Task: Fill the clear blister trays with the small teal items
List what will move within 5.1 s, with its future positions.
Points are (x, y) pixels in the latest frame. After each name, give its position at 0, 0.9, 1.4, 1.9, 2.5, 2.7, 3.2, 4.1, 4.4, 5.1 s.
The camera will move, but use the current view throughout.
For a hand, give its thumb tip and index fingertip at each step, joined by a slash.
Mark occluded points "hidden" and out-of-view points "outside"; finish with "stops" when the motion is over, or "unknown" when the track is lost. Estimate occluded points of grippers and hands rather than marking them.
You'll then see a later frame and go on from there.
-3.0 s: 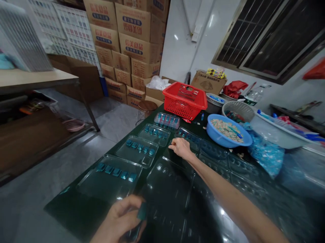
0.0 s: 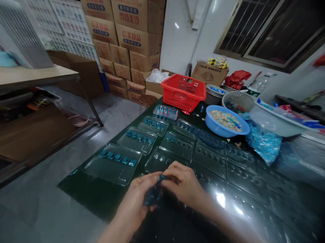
handful of small teal items: (152, 196) (159, 205) (163, 203) (159, 194) (154, 189) (153, 189) (157, 189) (161, 196) (162, 194) (167, 204)
small teal item: (161, 178) (167, 179) (170, 179) (170, 180) (180, 140) (178, 141) stops
small teal item: hidden hidden hidden hidden hidden hidden hidden (170, 172) (170, 174) (177, 187)
left hand: (159, 175)/(164, 172) (166, 181)/(165, 180) (168, 181)/(169, 183) (167, 176)/(168, 181) (158, 171)/(166, 174) (157, 172)/(165, 173) (157, 168)/(166, 168) (167, 175)/(169, 182) (167, 172)/(172, 182) (176, 186)/(177, 193)
right hand: (164, 181)/(162, 180) (171, 179)/(172, 182) (171, 178)/(173, 183) (175, 183)/(170, 180) (182, 139)/(180, 137) (179, 141)/(177, 139) (176, 150)/(173, 140) (177, 175)/(169, 172) (172, 180)/(168, 171) (181, 188)/(173, 184)

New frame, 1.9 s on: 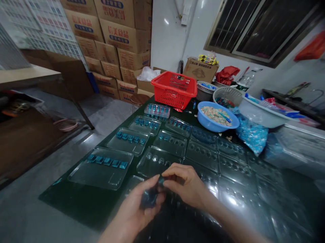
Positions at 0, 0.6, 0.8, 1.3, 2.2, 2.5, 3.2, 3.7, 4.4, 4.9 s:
handful of small teal items: (149, 197) (145, 192) (144, 192) (148, 191) (151, 198) (153, 196) (158, 206) (160, 203) (148, 203) (147, 193)
small teal item: (161, 181) (172, 139) (170, 140) stops
small teal item: hidden hidden hidden hidden (160, 173) (160, 175) (167, 188) (171, 164) (175, 141) (175, 142)
left hand: (157, 177)/(159, 182) (148, 173)/(158, 175) (147, 174)/(156, 174) (147, 170)/(157, 169) (158, 177)/(160, 183) (157, 174)/(163, 183) (168, 186)/(168, 193) (166, 182)/(172, 192) (156, 181)/(161, 187) (150, 172)/(158, 172)
right hand: (165, 183)/(160, 181) (174, 138)/(172, 136) (172, 140)/(169, 138) (167, 149)/(164, 140) (168, 175)/(159, 173) (163, 181)/(158, 172) (172, 189)/(163, 185) (177, 162)/(171, 160) (176, 142)/(175, 143) (172, 159)/(168, 148)

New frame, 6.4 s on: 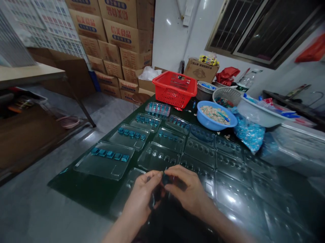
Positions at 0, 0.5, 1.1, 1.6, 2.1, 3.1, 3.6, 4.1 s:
handful of small teal items: (155, 196) (154, 199) (157, 199) (160, 192) (148, 188) (141, 187) (142, 192) (144, 195)
small teal item: (166, 178) (166, 179) (164, 172) (169, 168) (181, 139) stops
small teal item: hidden hidden hidden hidden hidden hidden (152, 180) (152, 172)
left hand: (162, 173)/(164, 181) (162, 176)/(163, 181) (164, 176)/(166, 180) (167, 171)/(171, 174) (153, 170)/(160, 170) (140, 169)/(150, 165) (145, 174)/(151, 173) (149, 171)/(153, 165)
right hand: (169, 186)/(164, 176) (171, 181)/(169, 175) (167, 175)/(166, 174) (174, 166)/(172, 166) (183, 140)/(180, 138) (167, 165)/(163, 155) (156, 180)/(151, 179) (158, 173)/(156, 177)

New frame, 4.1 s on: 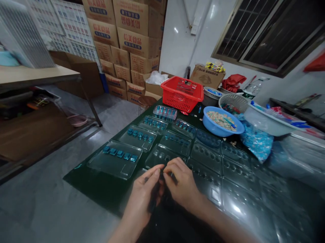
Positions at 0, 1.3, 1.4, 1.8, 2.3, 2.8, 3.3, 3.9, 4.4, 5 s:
handful of small teal items: (154, 194) (138, 192) (135, 192) (136, 187) (140, 180) (148, 181) (147, 191) (148, 197) (148, 204) (149, 198)
small teal item: (162, 173) (161, 150) (156, 151) stops
small teal item: hidden hidden hidden hidden hidden (155, 176) (155, 174) (156, 180) (159, 182) (158, 184)
left hand: (159, 171)/(162, 166) (147, 170)/(154, 170) (144, 171)/(149, 172) (142, 167)/(149, 169) (144, 164)/(150, 163) (151, 168)/(156, 166) (152, 172)/(155, 178) (153, 177)/(159, 177) (156, 183)/(157, 190) (155, 177)/(156, 184)
right hand: (168, 174)/(166, 178) (161, 154)/(160, 151) (157, 150)/(157, 148) (154, 152)/(156, 153) (147, 190)/(145, 184) (157, 183)/(153, 180) (156, 180)/(159, 180) (161, 180)/(160, 182) (163, 183)/(162, 185) (165, 186)/(162, 177)

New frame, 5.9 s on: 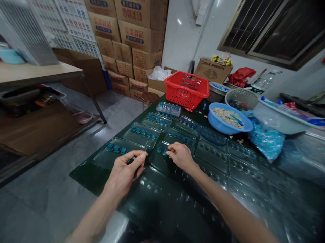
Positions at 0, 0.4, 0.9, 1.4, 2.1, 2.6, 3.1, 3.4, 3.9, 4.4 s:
handful of small teal items: (132, 161) (150, 145) (157, 146) (148, 147) (156, 175) (158, 186) (160, 184) (159, 184) (161, 184) (164, 186)
small teal item: hidden hidden hidden hidden (160, 171) (170, 175) (173, 178) (173, 180) stops
left hand: (146, 156)/(148, 156) (159, 148)/(160, 144) (162, 151)/(163, 149) (158, 140)/(160, 142) (159, 157)/(166, 161) (168, 173)/(169, 172) (175, 183)/(175, 175) (174, 181)/(175, 177) (177, 184)/(176, 178) (176, 184)/(178, 180)
right hand: (168, 151)/(168, 150) (165, 153)/(165, 154) (164, 152)/(166, 153) (165, 153)/(165, 142) (165, 182)/(162, 185) (175, 178)/(171, 178) (176, 185)/(174, 185) (175, 186)/(173, 186) (180, 187)/(180, 189) (183, 185)/(183, 190)

